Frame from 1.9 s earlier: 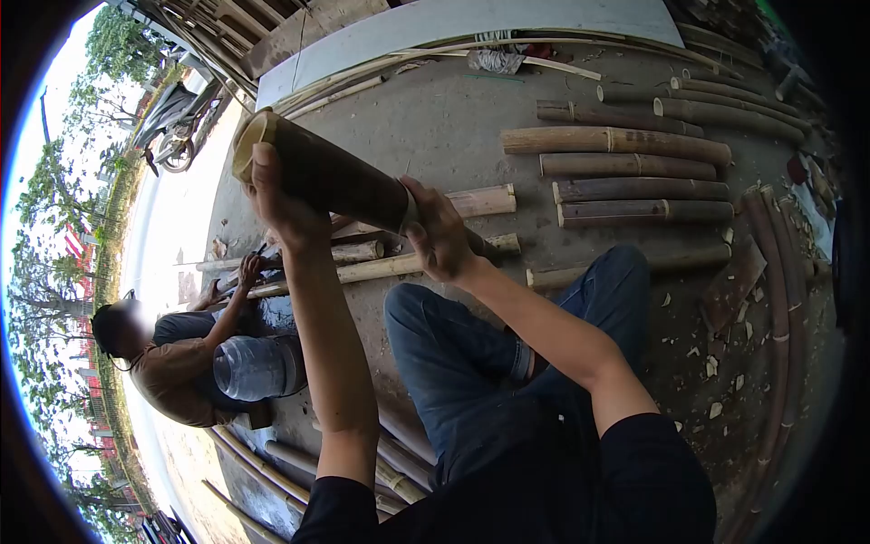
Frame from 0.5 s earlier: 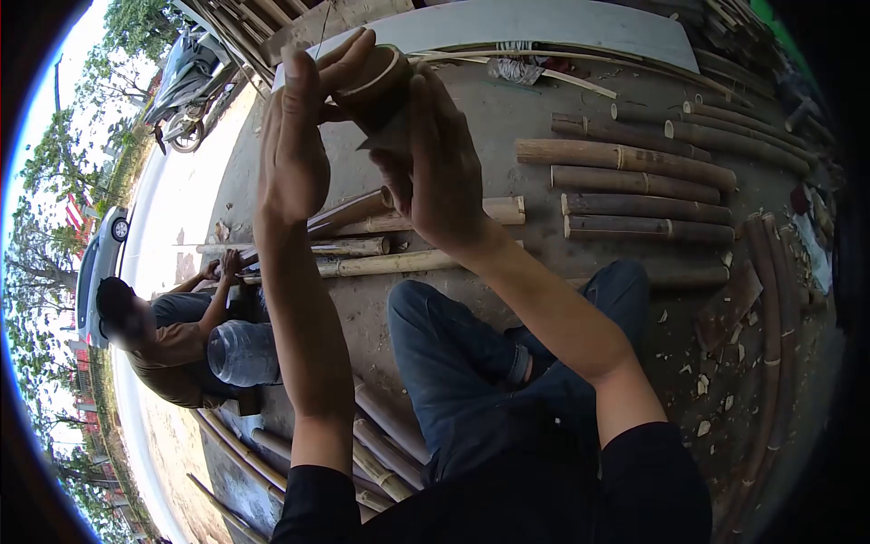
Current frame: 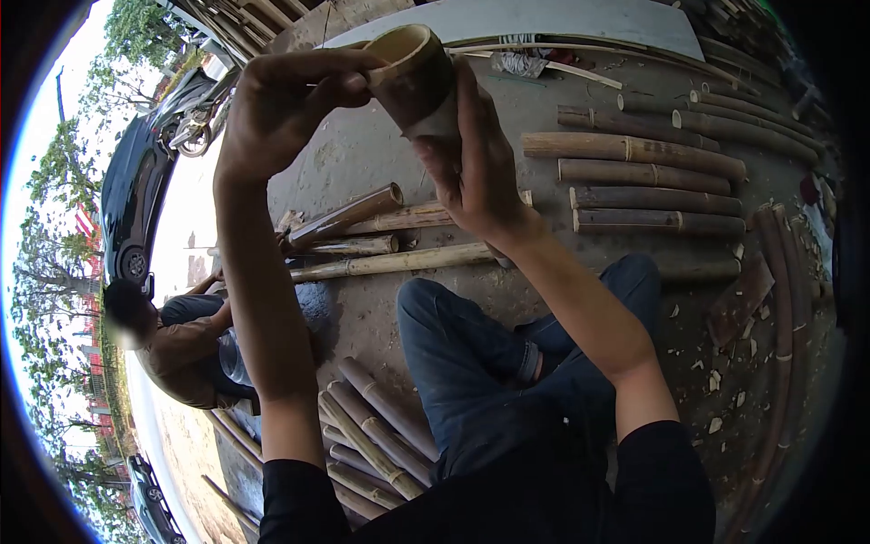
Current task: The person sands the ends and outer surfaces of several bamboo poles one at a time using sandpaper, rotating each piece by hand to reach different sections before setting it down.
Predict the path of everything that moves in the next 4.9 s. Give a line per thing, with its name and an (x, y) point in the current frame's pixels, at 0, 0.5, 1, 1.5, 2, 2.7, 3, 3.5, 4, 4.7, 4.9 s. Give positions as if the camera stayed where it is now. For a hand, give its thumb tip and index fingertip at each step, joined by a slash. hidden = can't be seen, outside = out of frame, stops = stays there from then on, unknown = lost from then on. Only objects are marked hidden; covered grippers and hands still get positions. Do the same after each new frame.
dark brown bamboo pole: (415, 84) (394, 49) (392, 65) (389, 86) (341, 79) (365, 105) (386, 149) (371, 134) (406, 134) (392, 130) (376, 125)
piece of sandpaper: (438, 122) (406, 75) (414, 99) (403, 115) (367, 106) (391, 127) (458, 197) (418, 165) (456, 178) (435, 147) (406, 133)
left hand: (357, 82)/(373, 66) (320, 18)/outside (461, 30)/outside (401, 52)/(390, 29) (285, 63)/(311, 40) (332, 78)/(341, 34) (295, 103)/(297, 50) (292, 96)/(289, 47) (317, 72)/(315, 26) (302, 67)/(320, 41) (287, 81)/(308, 48)
right hand: (414, 144)/(463, 63) (387, 94)/(433, 11) (379, 83)/outside (366, 138)/(420, 34) (334, 142)/(372, 35) (375, 159)/(404, 56) (434, 215)/(450, 162) (395, 167)/(413, 113) (448, 169)/(444, 144) (445, 134)/(428, 140) (418, 123)/(407, 128)

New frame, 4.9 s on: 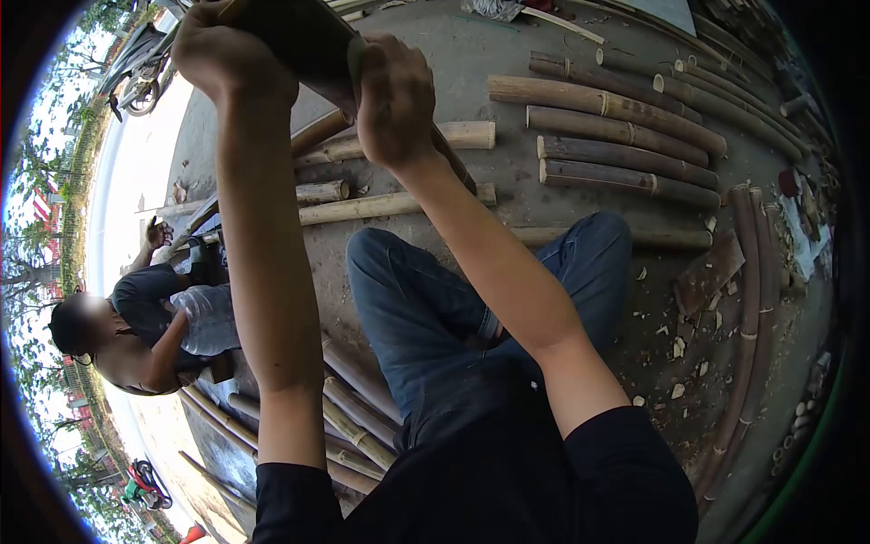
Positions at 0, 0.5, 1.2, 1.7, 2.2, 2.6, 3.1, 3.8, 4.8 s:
dark brown bamboo pole: (319, 57) (316, 113) (308, 167) (299, 170) (332, 155) (329, 160) (322, 149) (330, 145) (307, 145)
piece of sandpaper: (356, 65) (380, 134) (403, 168) (427, 176) (432, 172) (426, 175) (394, 166) (289, 131) (255, 125)
left hand: (213, 13)/outside (156, 80)/(184, 60) (169, 147)/(159, 172) (124, 144)/(134, 145) (173, 109)/(174, 116) (177, 120)/(167, 138) (187, 98)/(167, 125) (187, 89)/(172, 106) (168, 117)/(174, 100)
right hand: (372, 53)/(357, 60) (389, 123)/(379, 119) (408, 165)/(405, 151) (421, 191)/(430, 152) (440, 177)/(436, 155) (432, 185)/(440, 160) (391, 185)/(393, 157) (296, 169)/(297, 112) (251, 131)/(264, 110)

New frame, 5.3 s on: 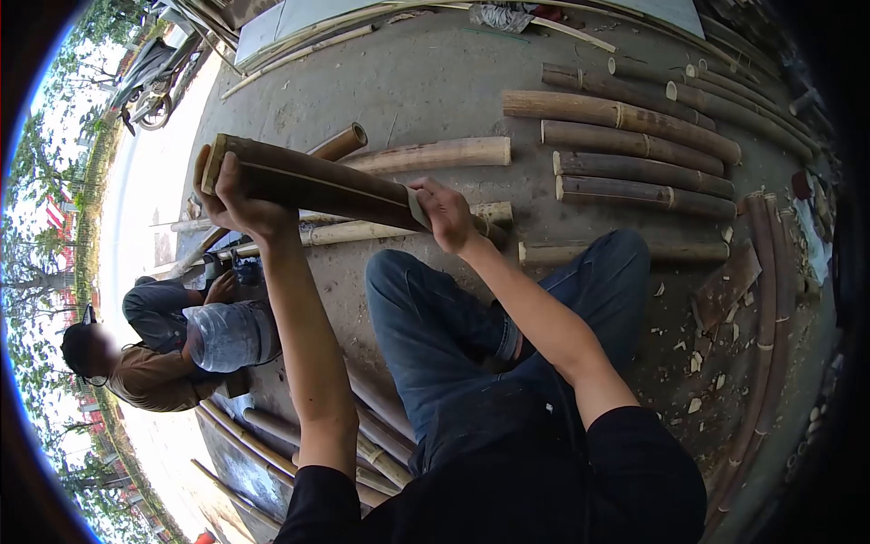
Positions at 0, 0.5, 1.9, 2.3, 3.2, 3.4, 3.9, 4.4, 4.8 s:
dark brown bamboo pole: (347, 192) (330, 179) (331, 206) (330, 207) (324, 207) (325, 206) (325, 196) (314, 181) (225, 107)
piece of sandpaper: (417, 207) (416, 195) (479, 210) (471, 204) (455, 212) (464, 200) (407, 203) (449, 201) (166, 92)
left hand: (220, 164)/(215, 145) (174, 183)/(166, 128) (145, 225)/(153, 186) (141, 230)/(154, 188) (140, 228)/(155, 180) (138, 222)/(155, 173) (141, 207)/(150, 177) (150, 165)/(156, 129) (190, 86)/(192, 37)
right hand: (420, 192)/(410, 191) (386, 221)/(405, 161) (484, 204)/(475, 196) (473, 196)/(462, 192) (460, 229)/(464, 196) (470, 200)/(470, 190) (419, 223)/(416, 181) (450, 222)/(455, 184) (189, 95)/(208, 21)

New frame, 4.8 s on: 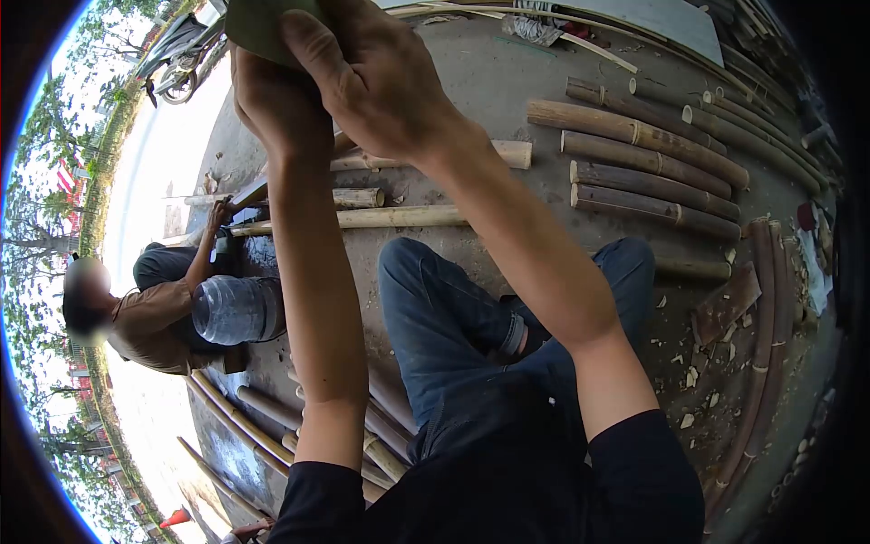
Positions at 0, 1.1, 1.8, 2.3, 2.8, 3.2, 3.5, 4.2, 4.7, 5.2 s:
dark brown bamboo pole: (306, 61) (386, 134) (394, 122) (383, 147) (414, 149) (367, 177) (369, 178) (365, 177) (357, 182) (353, 184)
piece of sandpaper: (268, 30) (472, 193) (422, 129) (454, 171) (363, 117) (482, 200) (453, 192) (471, 196) (468, 194) (477, 197)
left hand: (272, 38)/outside (240, 52)/outside (327, 39)/(292, 3) (226, 92)/(245, 23) (221, 79)/(251, 31) (170, 159)/(203, 122) (172, 169)/(201, 133) (174, 162)/(206, 135) (176, 173)/(205, 146) (172, 180)/(204, 138)
right hand: (300, 34)/outside (439, 212)/(460, 167) (431, 159)/(417, 108) (452, 149)/(431, 168) (376, 103)/(354, 110) (482, 184)/(473, 193) (458, 182)/(444, 185) (478, 193)/(470, 188) (471, 187)/(468, 185) (482, 187)/(470, 182)

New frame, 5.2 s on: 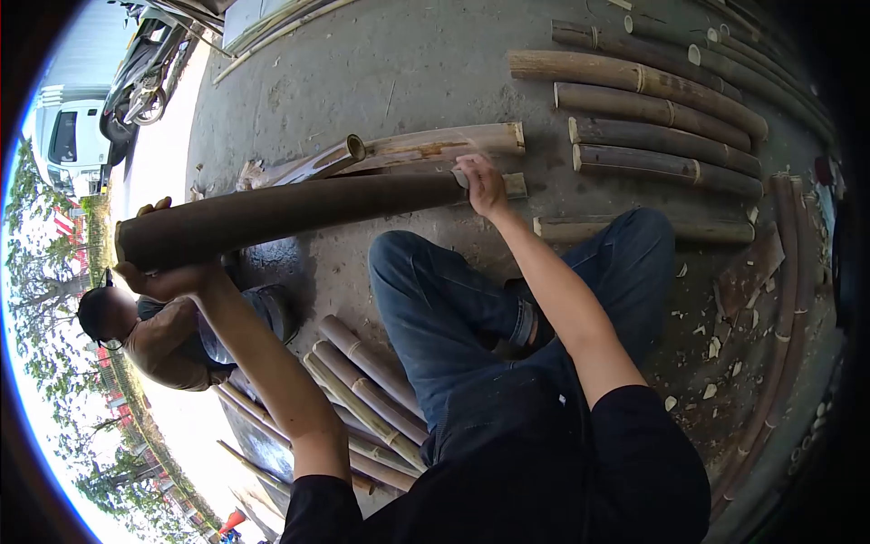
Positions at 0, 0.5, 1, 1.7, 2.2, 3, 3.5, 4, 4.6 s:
dark brown bamboo pole: (306, 207) (288, 206) (288, 210) (319, 220) (410, 208) (532, 190) (547, 178) (532, 204) (524, 180)
piece of sandpaper: (462, 178) (257, 203) (298, 196) (470, 175) (568, 214) (592, 202) (598, 193) (596, 201) (601, 192)
left hand: (117, 270)/(136, 208) (103, 268)/(114, 178) (106, 281)/(100, 206) (160, 263)/(165, 240) (246, 282)/(244, 257) (595, 227)/(587, 171) (447, 225)/(420, 186) (459, 244)/(456, 204) (346, 233)/(327, 205)
right hand: (466, 167)/(453, 161) (257, 191)/(263, 176) (295, 190)/(305, 179) (471, 163)/(473, 169) (609, 178)/(549, 186) (609, 166)/(581, 156) (622, 161)/(599, 146) (613, 159)/(599, 166) (621, 151)/(601, 159)

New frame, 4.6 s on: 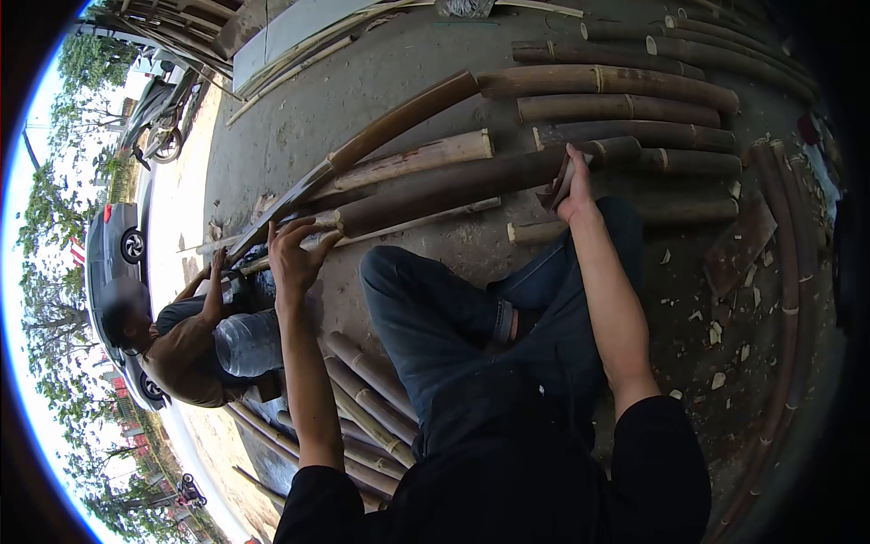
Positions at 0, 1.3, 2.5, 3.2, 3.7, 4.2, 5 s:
dark brown bamboo pole: (476, 182) (315, 216) (317, 225) (315, 224) (305, 218) (305, 218) (320, 237)
piece of sandpaper: (557, 186) (495, 143) (419, 198) (453, 186) (451, 189) (437, 185) (453, 207)
left hand: (332, 237)/(316, 216) (219, 209)/(216, 202) (210, 239)/(218, 223) (216, 232)/(215, 206) (251, 210)/(234, 194) (257, 216)/(251, 193) (306, 243)/(294, 210)
right hand: (569, 145)/(555, 157) (482, 149)/(493, 138) (429, 195)/(422, 184) (459, 185)/(453, 182) (459, 186)/(452, 182) (449, 191)/(439, 187) (455, 204)/(453, 202)

